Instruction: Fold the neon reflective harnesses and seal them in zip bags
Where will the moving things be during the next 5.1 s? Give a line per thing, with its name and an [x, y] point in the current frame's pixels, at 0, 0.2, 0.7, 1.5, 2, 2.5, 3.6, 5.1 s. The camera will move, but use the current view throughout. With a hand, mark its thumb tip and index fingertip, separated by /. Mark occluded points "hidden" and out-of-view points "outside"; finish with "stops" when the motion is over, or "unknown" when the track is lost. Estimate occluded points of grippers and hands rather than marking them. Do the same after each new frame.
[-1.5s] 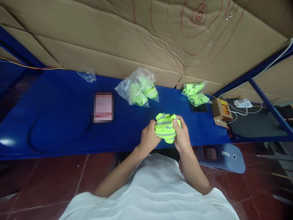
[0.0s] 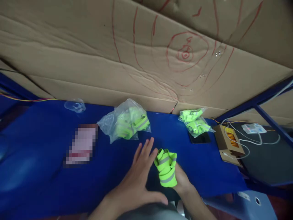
neon reflective harness: [166, 167] [179, 160] [191, 141] [187, 151] [185, 154] [181, 153] [181, 156] [193, 151]
clear zip bag: [120, 119] [131, 111] [163, 139] [155, 144] [155, 149] [151, 150] [150, 148] [158, 144]
left hand: [167, 196]/[158, 148] [147, 126]/[138, 102] [172, 151]/[177, 130] [182, 162]/[180, 139] [179, 165]/[178, 141] [178, 165]/[176, 140] [177, 170]/[176, 147] [185, 161]/[190, 138]
right hand: [169, 154]/[161, 155] [181, 152]/[181, 144] [197, 135]/[190, 133] [192, 141]/[186, 137] [182, 154]/[180, 144] [183, 159]/[181, 147] [181, 158]/[181, 147] [191, 151]/[192, 144]

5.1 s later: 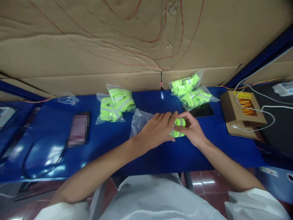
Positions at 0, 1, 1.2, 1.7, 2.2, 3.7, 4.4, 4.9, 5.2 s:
neon reflective harness: [179, 127] [156, 143] [158, 142] [149, 132] [127, 124] [139, 143] [137, 150] [133, 150] [131, 149]
clear zip bag: [146, 123] [125, 138] [125, 141] [131, 131] [123, 124] [139, 142] [137, 148] [133, 147] [132, 146]
left hand: [172, 138]/[176, 112] [149, 149]/[161, 127] [151, 146]/[164, 133] [163, 135]/[175, 119] [158, 138]/[163, 113] [148, 135]/[143, 115] [146, 132]/[150, 122] [140, 132]/[141, 128] [138, 132]/[138, 126]
right hand: [174, 127]/[178, 119] [160, 152]/[157, 130] [156, 146]/[163, 136] [162, 135]/[160, 132] [144, 152]/[138, 131] [152, 130]/[152, 121] [149, 140]/[144, 130] [143, 149]/[136, 138] [149, 144]/[144, 144]

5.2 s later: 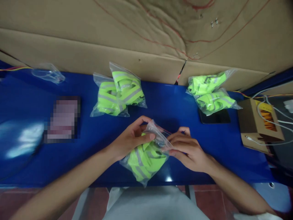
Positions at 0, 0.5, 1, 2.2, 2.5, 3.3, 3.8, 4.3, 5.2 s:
neon reflective harness: [145, 160] [142, 164] [144, 154] [148, 155] [150, 157] [155, 157] [156, 159] [151, 164] [148, 170]
clear zip bag: [146, 155] [144, 160] [145, 150] [149, 152] [151, 151] [156, 153] [157, 154] [153, 160] [153, 167]
left hand: [156, 137]/[153, 127] [159, 139]/[156, 136] [150, 128]/[155, 124] [148, 120]/[154, 123] [161, 135]/[152, 111] [165, 139]/[155, 116] [163, 141]/[158, 119] [164, 148]/[159, 119] [165, 159]/[162, 127]
right hand: [168, 154]/[161, 153] [168, 165]/[169, 162] [172, 141]/[176, 136] [168, 134]/[171, 136] [168, 134]/[171, 136] [170, 132]/[175, 136] [170, 133]/[172, 135] [167, 136]/[170, 137] [167, 139]/[167, 138]

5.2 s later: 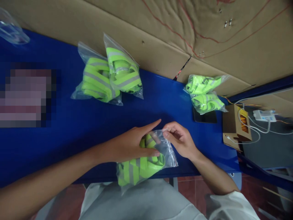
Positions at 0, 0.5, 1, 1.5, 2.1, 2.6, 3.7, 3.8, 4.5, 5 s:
neon reflective harness: [141, 164] [143, 165] [145, 149] [101, 51] [99, 62] [103, 64] stops
clear zip bag: [146, 161] [148, 162] [149, 146] [99, 40] [95, 56] [103, 58] stops
neon reflective harness: [204, 84] [204, 84] [204, 84] [204, 84] [204, 84] [204, 84] [204, 84] [204, 84] [204, 83] [173, 111]
clear zip bag: [206, 83] [206, 83] [206, 83] [206, 83] [206, 83] [206, 83] [206, 83] [206, 83] [206, 83] [173, 114]
left hand: [161, 152]/[158, 121] [161, 162]/[168, 131] [149, 158]/[160, 114] [54, 11]/outside [117, 76]/[105, 43] [115, 89]/[110, 39] [132, 160]/[143, 145] [118, 161]/[129, 148] [145, 134]/[156, 133] [163, 134]/[166, 124]
right hand: [164, 133]/[164, 131] [165, 135]/[164, 136] [168, 130]/[170, 133] [178, 122]/[163, 122] [158, 144]/[154, 137] [165, 134]/[160, 125] [157, 88]/[154, 85] [157, 94]/[155, 90] [219, 87]/[222, 85] [179, 123]/[183, 130]

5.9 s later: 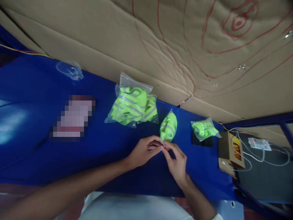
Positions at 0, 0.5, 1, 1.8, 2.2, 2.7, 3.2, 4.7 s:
neon reflective harness: [168, 126] [169, 127] [168, 129] [169, 129] [165, 136] [171, 142] [168, 137] [218, 177]
clear zip bag: [168, 128] [168, 128] [168, 130] [168, 130] [167, 139] [174, 142] [168, 137] [240, 126]
left hand: [164, 149]/[164, 145] [163, 147]/[164, 144] [162, 147]/[162, 147] [159, 148]/[160, 151] [156, 156]/[157, 158] [160, 154]/[156, 126] [160, 144]/[158, 134] [198, 141]/[194, 134]
right hand: [163, 150]/[162, 144] [163, 151]/[163, 144] [162, 151]/[162, 148] [163, 151]/[162, 153] [182, 144]/[184, 145] [180, 140]/[178, 137] [177, 145]/[178, 136] [224, 181]/[225, 175]

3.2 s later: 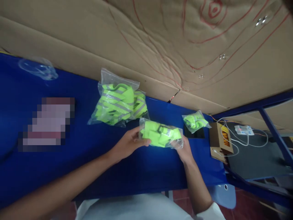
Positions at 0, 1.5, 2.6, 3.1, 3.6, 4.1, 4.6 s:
neon reflective harness: [160, 134] [210, 166] [182, 144] [155, 151] [153, 139] [159, 149] [165, 145]
clear zip bag: [161, 134] [228, 117] stops
left hand: [152, 141]/[150, 131] [190, 134]/[187, 128] [186, 148]/[182, 127] [148, 155]/[160, 135] [152, 129]/[152, 129] [160, 136]/[160, 145] [166, 136]/[170, 127]
right hand: [170, 140]/[171, 131] [217, 169]/[217, 164] [191, 143]/[185, 141] [163, 144]/[159, 138] [175, 137]/[181, 130] [164, 150]/[166, 134] [180, 137]/[177, 126]

